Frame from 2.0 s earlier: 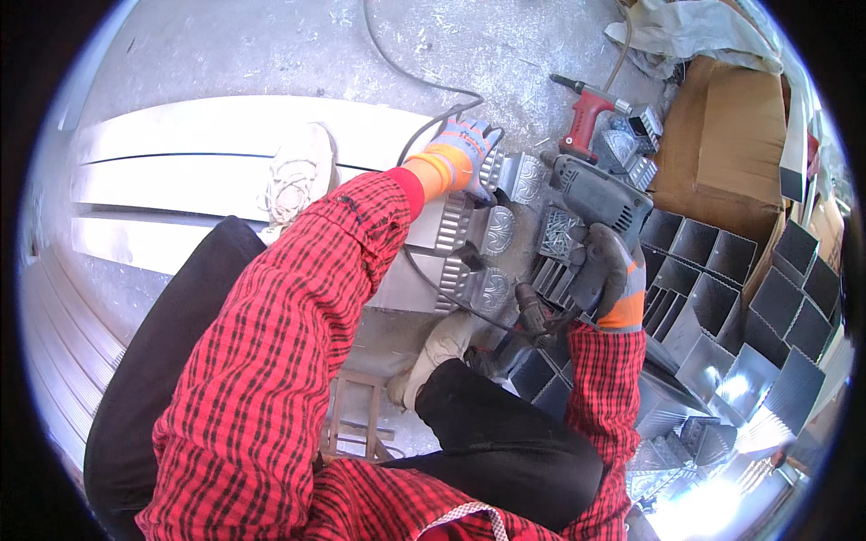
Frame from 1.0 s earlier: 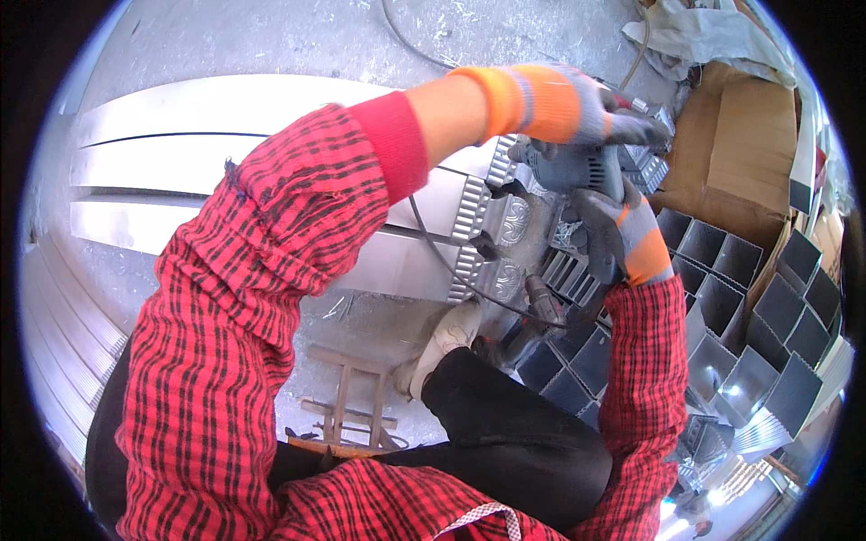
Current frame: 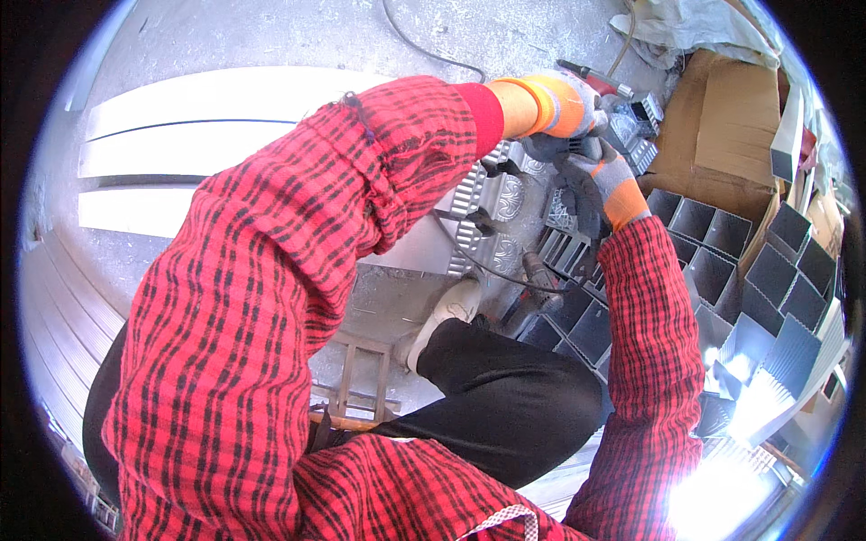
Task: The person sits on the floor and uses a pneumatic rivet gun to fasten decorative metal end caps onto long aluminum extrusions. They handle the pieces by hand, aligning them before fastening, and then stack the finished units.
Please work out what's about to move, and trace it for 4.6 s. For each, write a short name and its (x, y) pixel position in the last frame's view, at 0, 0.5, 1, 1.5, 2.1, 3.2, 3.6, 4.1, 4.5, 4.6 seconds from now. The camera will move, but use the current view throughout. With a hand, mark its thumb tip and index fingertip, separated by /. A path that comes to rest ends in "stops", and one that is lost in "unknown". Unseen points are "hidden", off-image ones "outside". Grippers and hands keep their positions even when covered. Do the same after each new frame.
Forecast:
blue-grey corded electric drill: (566, 153) (553, 146) (549, 142) (568, 161) (532, 243) (526, 231) (521, 225) (516, 207) (531, 225) (529, 224)
left hand: (588, 126)/(582, 122) (572, 123)/(574, 118) (557, 120)/(573, 112) (609, 125)/(574, 106) (573, 205)/(561, 189) (562, 191)/(556, 176) (553, 185)/(545, 171) (525, 165)/(523, 163) (580, 198)/(567, 178) (575, 205)/(561, 185)
right hand: (560, 156)/(567, 141) (548, 154)/(552, 136) (541, 156)/(547, 134) (553, 165)/(562, 140) (528, 248)/(546, 221) (524, 238)/(541, 202) (514, 233)/(532, 191) (499, 227)/(521, 179) (537, 238)/(551, 203) (533, 236)/(545, 207)

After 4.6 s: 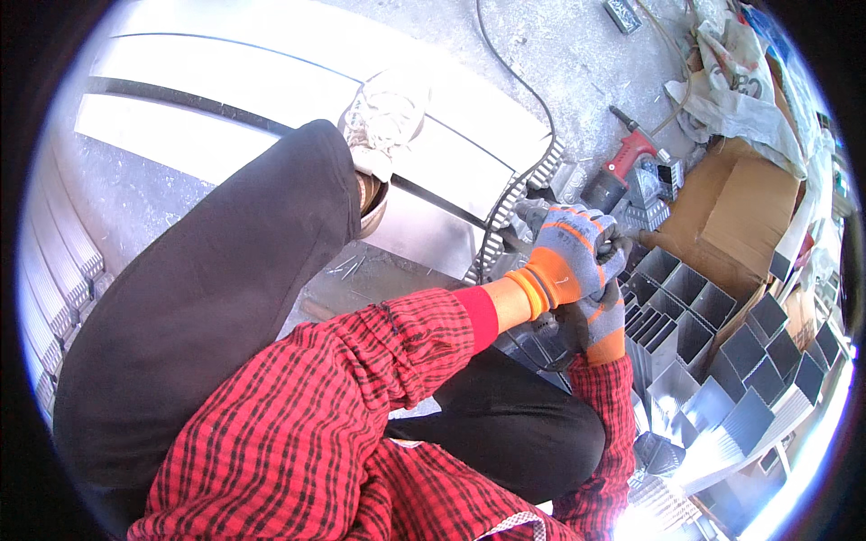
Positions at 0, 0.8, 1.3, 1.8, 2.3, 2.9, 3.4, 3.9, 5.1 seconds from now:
blue-grey corded electric drill: (568, 260) (568, 218) (557, 252) (554, 250) (563, 252) (563, 246) (559, 247) (582, 236) (529, 317)
left hand: (616, 257)/(609, 236) (650, 271)/(643, 243) (614, 263)/(608, 238) (607, 251)/(601, 232) (600, 224)/(593, 214) (595, 224)/(589, 214) (586, 219)/(579, 210) (594, 228)/(592, 205) (473, 180)/(459, 165)
right hand: (570, 273)/(582, 247) (589, 280)/(601, 253) (556, 286)/(583, 253) (554, 279)/(575, 249) (549, 266)/(574, 230) (542, 262)/(568, 228) (539, 262)/(570, 223) (559, 266)/(585, 234) (521, 348)/(546, 313)

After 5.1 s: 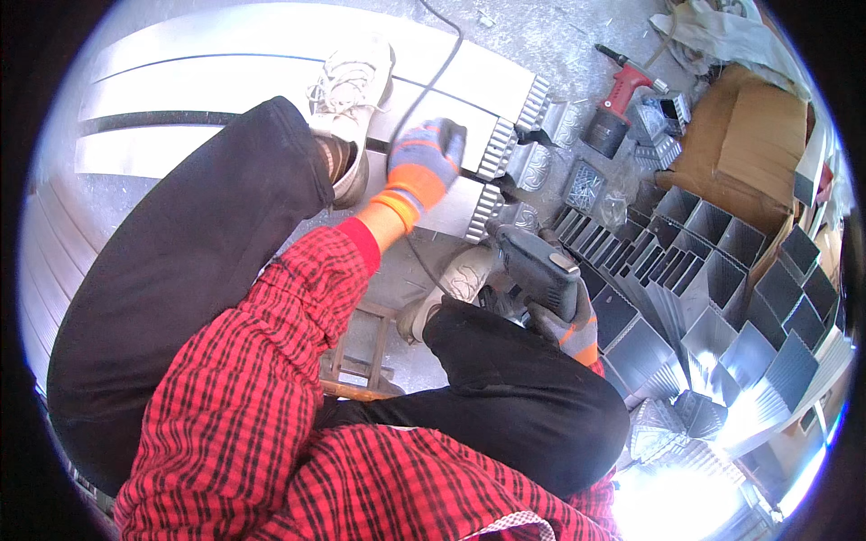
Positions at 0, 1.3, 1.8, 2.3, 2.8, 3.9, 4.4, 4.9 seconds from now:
blue-grey corded electric drill: (539, 270) (534, 267) (533, 265) (535, 267) (569, 261) (576, 57) (558, 52) (558, 52)
left hand: (457, 133)/(442, 123) (564, 288)/(558, 259) (564, 275)/(555, 256) (557, 274)/(551, 256) (589, 288)/(592, 255) outside outside (422, 141)/(465, 61)
right hand: (533, 305)/(557, 264) (522, 297)/(536, 279) (520, 297)/(532, 279) (518, 292)/(528, 269) (554, 303)/(584, 261) (609, 67)/(587, 53) (573, 165)/(586, 165) (583, 175)/(581, 175)

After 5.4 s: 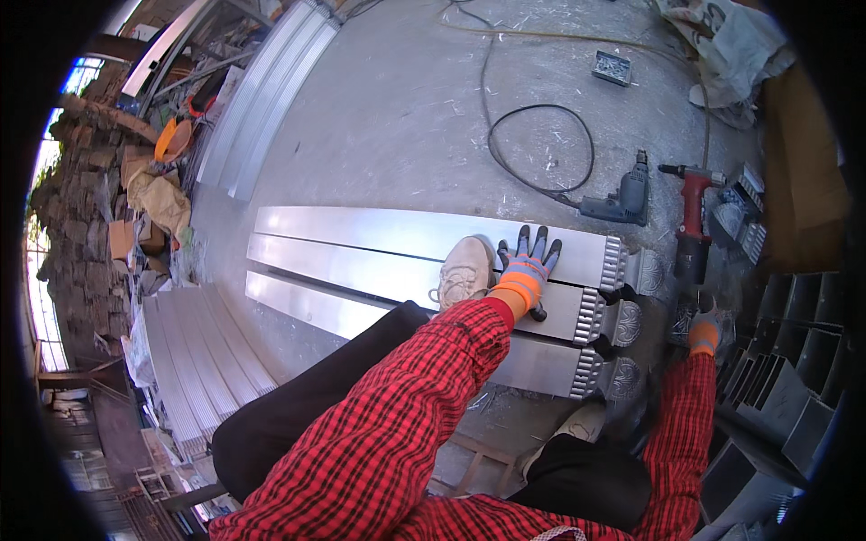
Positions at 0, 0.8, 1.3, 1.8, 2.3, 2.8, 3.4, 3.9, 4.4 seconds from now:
right hand: (703, 310)/(706, 298) (628, 272)/(635, 262) (626, 266)/(629, 257) (691, 327)/(699, 316) (694, 324)/(698, 322) (650, 313)/(650, 303) (602, 316)/(602, 309) (667, 322)/(682, 304) (692, 324)/(698, 319)

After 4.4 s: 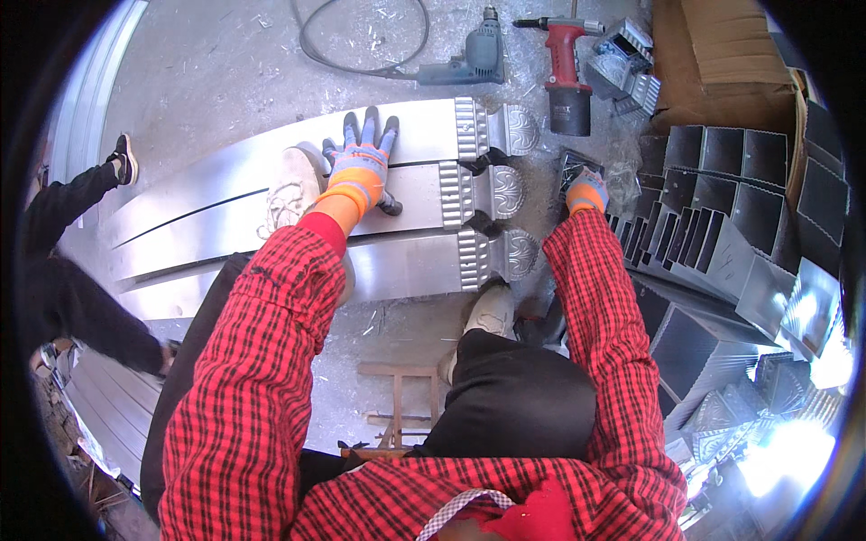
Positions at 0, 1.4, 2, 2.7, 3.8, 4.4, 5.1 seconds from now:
red pneumatic rivet gun: (564, 66) (564, 66) (564, 66) (564, 66) (564, 66) (559, 65) (576, 132)
right hand: (577, 179)/(581, 173) (486, 189)/(499, 162) (580, 183)/(583, 178) (546, 227)/(549, 220) (476, 265)/(474, 243) (549, 108)/(583, 98) (565, 221)/(628, 182)

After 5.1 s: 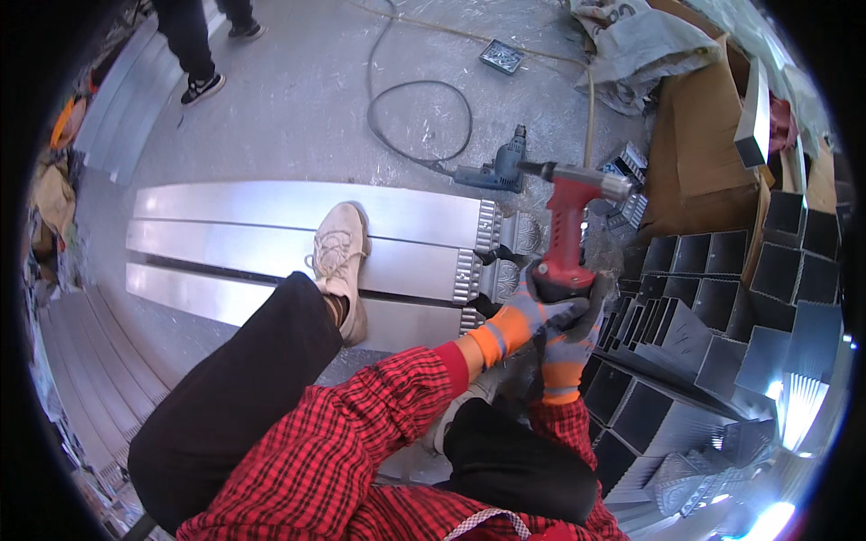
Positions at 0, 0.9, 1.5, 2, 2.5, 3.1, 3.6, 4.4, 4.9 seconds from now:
red pneumatic rivet gun: (566, 237) (527, 285) (525, 278) (524, 277) (526, 277) (509, 274) (510, 273) (509, 339) (499, 334)
left hand: (577, 302)/(555, 263) (546, 347)/(536, 306) (540, 331)/(543, 307) (543, 336)/(541, 306) (546, 334)/(540, 302) (529, 327)/(534, 307) (522, 325)/(533, 307) (530, 412)/(535, 360) (525, 408)/(532, 356)
right hand: (550, 304)/(601, 277) (520, 260)/(522, 251) (513, 244)/(520, 229) (512, 242)/(519, 225) (518, 246)/(527, 230) (498, 242)/(505, 232) (495, 245)/(507, 235) (502, 324)/(505, 306) (496, 318)/(499, 302)

